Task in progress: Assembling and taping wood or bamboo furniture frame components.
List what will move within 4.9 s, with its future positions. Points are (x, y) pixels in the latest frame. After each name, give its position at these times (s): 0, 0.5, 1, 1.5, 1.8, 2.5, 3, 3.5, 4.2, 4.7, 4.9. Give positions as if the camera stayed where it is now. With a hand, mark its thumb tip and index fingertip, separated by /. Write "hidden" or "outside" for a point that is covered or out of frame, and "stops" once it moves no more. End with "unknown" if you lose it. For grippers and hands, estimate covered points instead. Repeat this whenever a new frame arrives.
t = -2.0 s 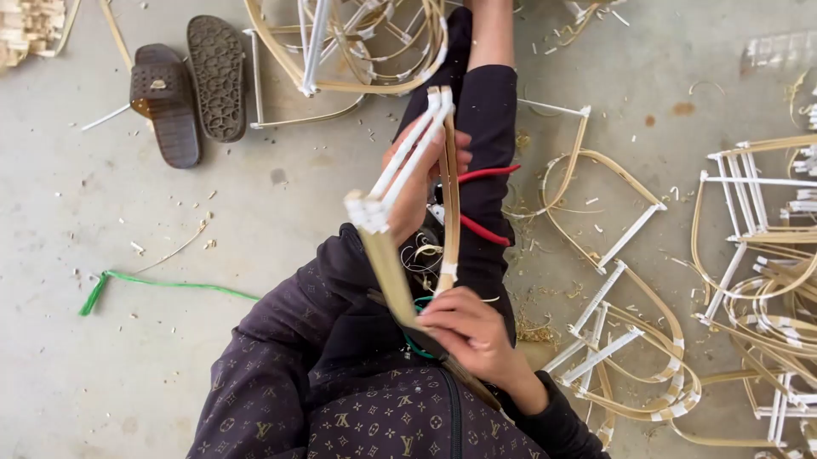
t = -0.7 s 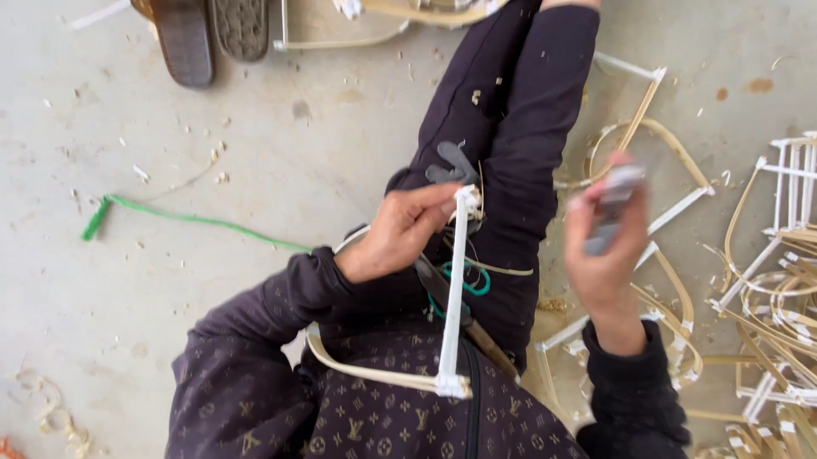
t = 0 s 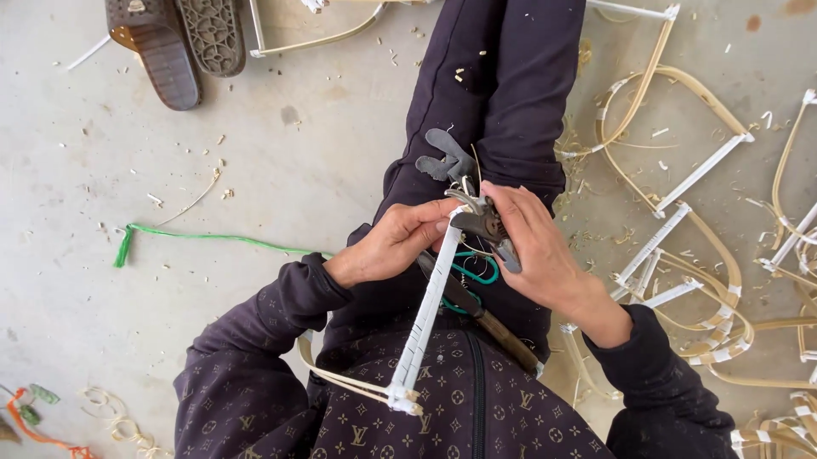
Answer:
U-shaped bamboo frame with white taped crossbars: (424, 319) (438, 323) (458, 251) (484, 311) (442, 306) (442, 309) (437, 310) (430, 319) (443, 190) (511, 187) (533, 213)
red-handled pruning shears: (490, 229) (513, 176) (536, 158) (527, 171) (699, 215) (626, 196) (495, 231) (496, 233) (487, 147) stops
left hand: (447, 225)/(472, 202) (432, 212)/(455, 203) (407, 275)/(439, 218) (479, 207)/(498, 184) (451, 196)/(474, 180) (450, 214)/(469, 202) (445, 217)/(461, 197) (448, 226)/(469, 208) (328, 111)/(332, 65) (447, 264)/(473, 196) (462, 299)/(499, 248)
right hand: (496, 249)/(489, 182) (496, 178)/(507, 169) (484, 173)/(493, 151) (484, 215)/(490, 191) (594, 197)/(645, 166) (553, 204)/(570, 172) (501, 251)/(497, 193) (490, 237)/(492, 201) (546, 216)/(510, 167) (538, 189)/(533, 162) (531, 189)/(528, 161)

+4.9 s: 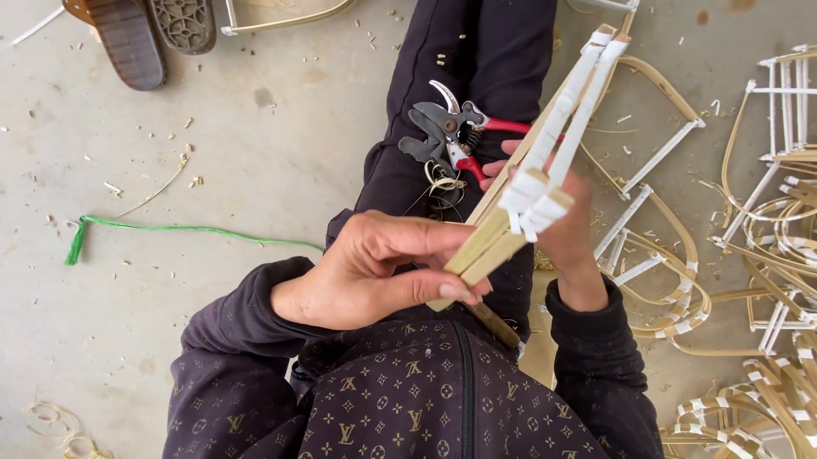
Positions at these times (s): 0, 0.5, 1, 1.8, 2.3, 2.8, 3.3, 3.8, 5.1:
U-shaped bamboo frame with white taped crossbars: (517, 198) (402, 173) (431, 218) (371, 186) (434, 193) (499, 220) (462, 284) (545, 276) (519, 283)
wooden-handled knife: (488, 319) (488, 319) (488, 319) (488, 319) (473, 295) (414, 267) (436, 269) (429, 277) (443, 273)
left hand: (449, 287)/(487, 234) (425, 216)/(440, 196) (398, 214)/(414, 200) (275, 140)/(303, 141) (357, 205)/(379, 192) (393, 204)/(422, 204) (359, 258)/(382, 261) (412, 218)/(434, 220) (378, 245)/(399, 249)
right hand: (513, 174)/(510, 144) (452, 178)/(445, 151) (450, 161)/(452, 127) (425, 233)/(429, 213) (432, 244)/(421, 222) (410, 265)/(409, 216) (437, 264)/(428, 243) (422, 277)/(421, 227) (437, 267)/(435, 237)

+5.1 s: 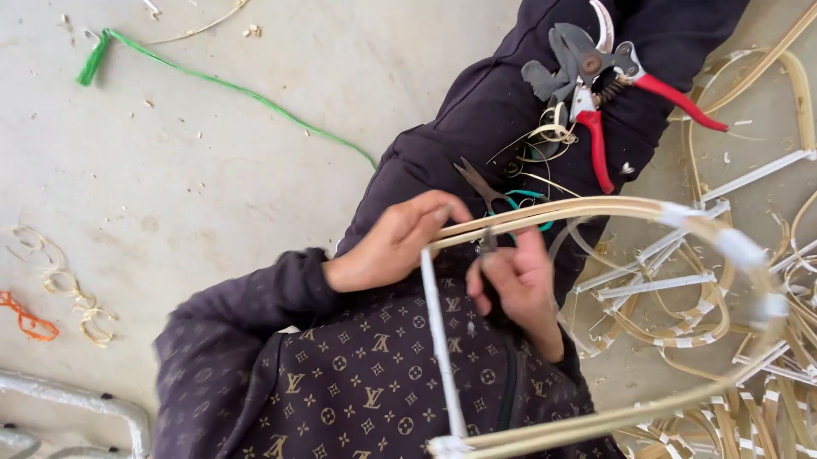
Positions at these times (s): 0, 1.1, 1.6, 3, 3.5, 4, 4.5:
U-shaped bamboo frame with white taped crossbars: (594, 312) (485, 327) (443, 320) (444, 303) (454, 288) (456, 137) (434, 56)
wooden-handled knife: (492, 255) (482, 273) (463, 250) (486, 245) (546, 302) (584, 258) (626, 210)
left hand: (440, 213)/(459, 223) (359, 249)/(380, 267) (431, 234)/(454, 225) (425, 234)/(443, 229) (467, 205)/(484, 190) (489, 160)/(516, 142) (426, 18)/outside
right hand: (491, 251)/(496, 213) (480, 258)/(475, 238) (461, 239)/(459, 203) (465, 251)/(490, 201) (516, 228)/(513, 186) (519, 166)/(525, 133) (656, 43)/outside

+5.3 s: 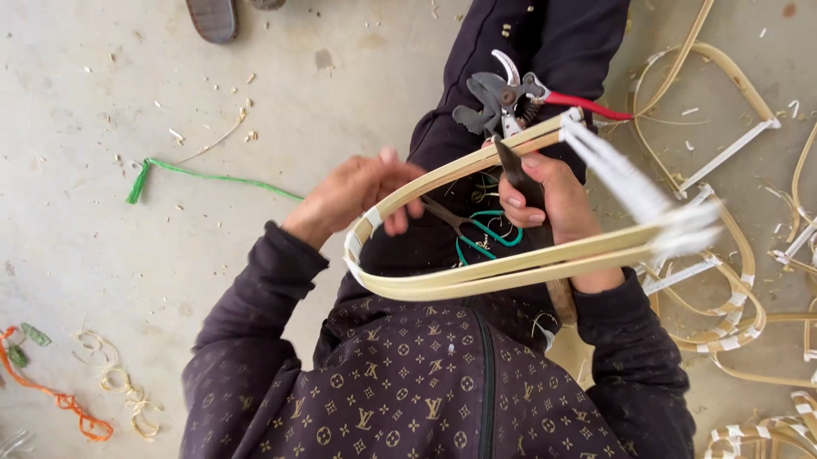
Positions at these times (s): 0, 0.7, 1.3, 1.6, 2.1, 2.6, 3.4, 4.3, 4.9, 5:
U-shaped bamboo frame with white taped crossbars: (511, 236) (520, 221) (492, 174) (510, 196) (516, 235) (510, 278) (521, 299) (571, 291) (533, 303) (513, 293)
wooden-handled knife: (536, 217) (550, 173) (553, 273) (510, 292) (474, 270) (462, 249) (457, 251) (470, 251) (503, 237) (508, 235)
left hand: (387, 143)/(424, 166) (437, 183)/(449, 192) (428, 179)/(440, 189) (434, 187)/(447, 194) (433, 211)/(446, 216) (421, 228)/(427, 239) (427, 234)/(435, 242) (453, 214)/(467, 221) (419, 250)/(437, 255) (397, 258)/(409, 267)
right hand: (528, 160)/(487, 149) (545, 152)/(523, 141) (548, 174)/(512, 179) (473, 221)/(464, 186) (453, 248)/(456, 212) (449, 251)/(447, 231) (458, 252)/(451, 236) (466, 249)/(467, 209) (463, 262)/(458, 248) (498, 238)/(490, 234)

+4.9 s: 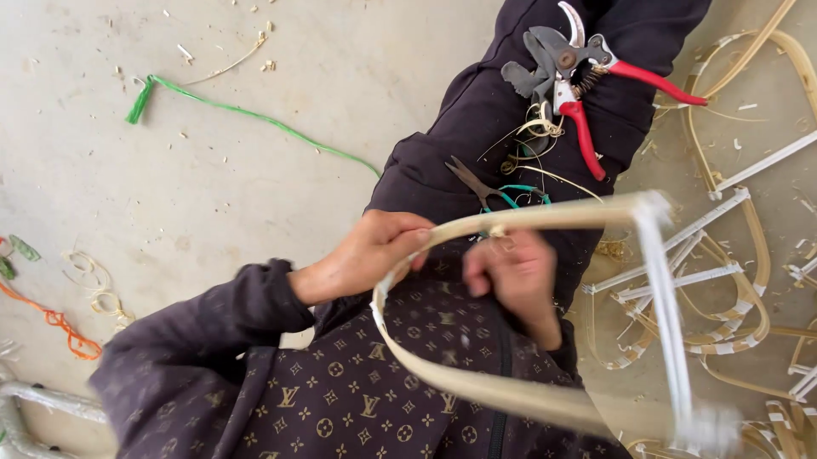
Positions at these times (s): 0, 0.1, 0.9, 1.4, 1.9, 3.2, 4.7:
U-shaped bamboo frame with white taped crossbars: (543, 312) (521, 295) (525, 306) (561, 311) (494, 324) (457, 322) (422, 336)
wooden-handled knife: (520, 234) (525, 232) (524, 229) (473, 239) (464, 251) (503, 249) (471, 259)
left hand: (429, 237)/(446, 244) (402, 240)/(414, 251) (425, 235)/(438, 238) (452, 221)/(473, 225) (403, 251)/(427, 249) (392, 244)/(413, 244) (403, 248)/(427, 250)
right hand: (473, 255)/(469, 237) (515, 234)/(506, 228) (525, 229)/(527, 225) (469, 238)/(479, 199) (460, 250)/(457, 237) (498, 238)/(502, 243) (464, 254)/(463, 258)

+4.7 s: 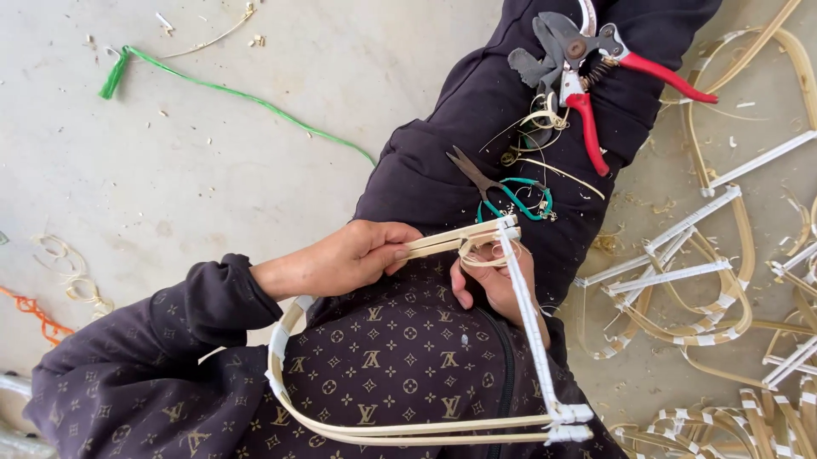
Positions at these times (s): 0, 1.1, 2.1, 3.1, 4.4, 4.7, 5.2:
U-shaped bamboo frame with white taped crossbars: (421, 338) (506, 146) (763, 120) (513, 284) (718, 198) (686, 138) (615, 111)
wooden-handled knife: (472, 259) hidden (581, 205) (581, 205) (544, 239) (549, 262) (556, 294)
left hand: (403, 247)/(427, 249) (481, 157)/(503, 156) (614, 236)/(666, 159) (468, 172)/(482, 172) (505, 121)/(533, 111) (476, 88)/(502, 77) (488, 122)/(511, 135)
right hand: (465, 252)/(463, 256) (558, 156)/(597, 103) (677, 103)/(672, 69) (578, 210)/(548, 190) (517, 199)/(548, 120) (621, 204)/(662, 145) (525, 226)/(525, 182)

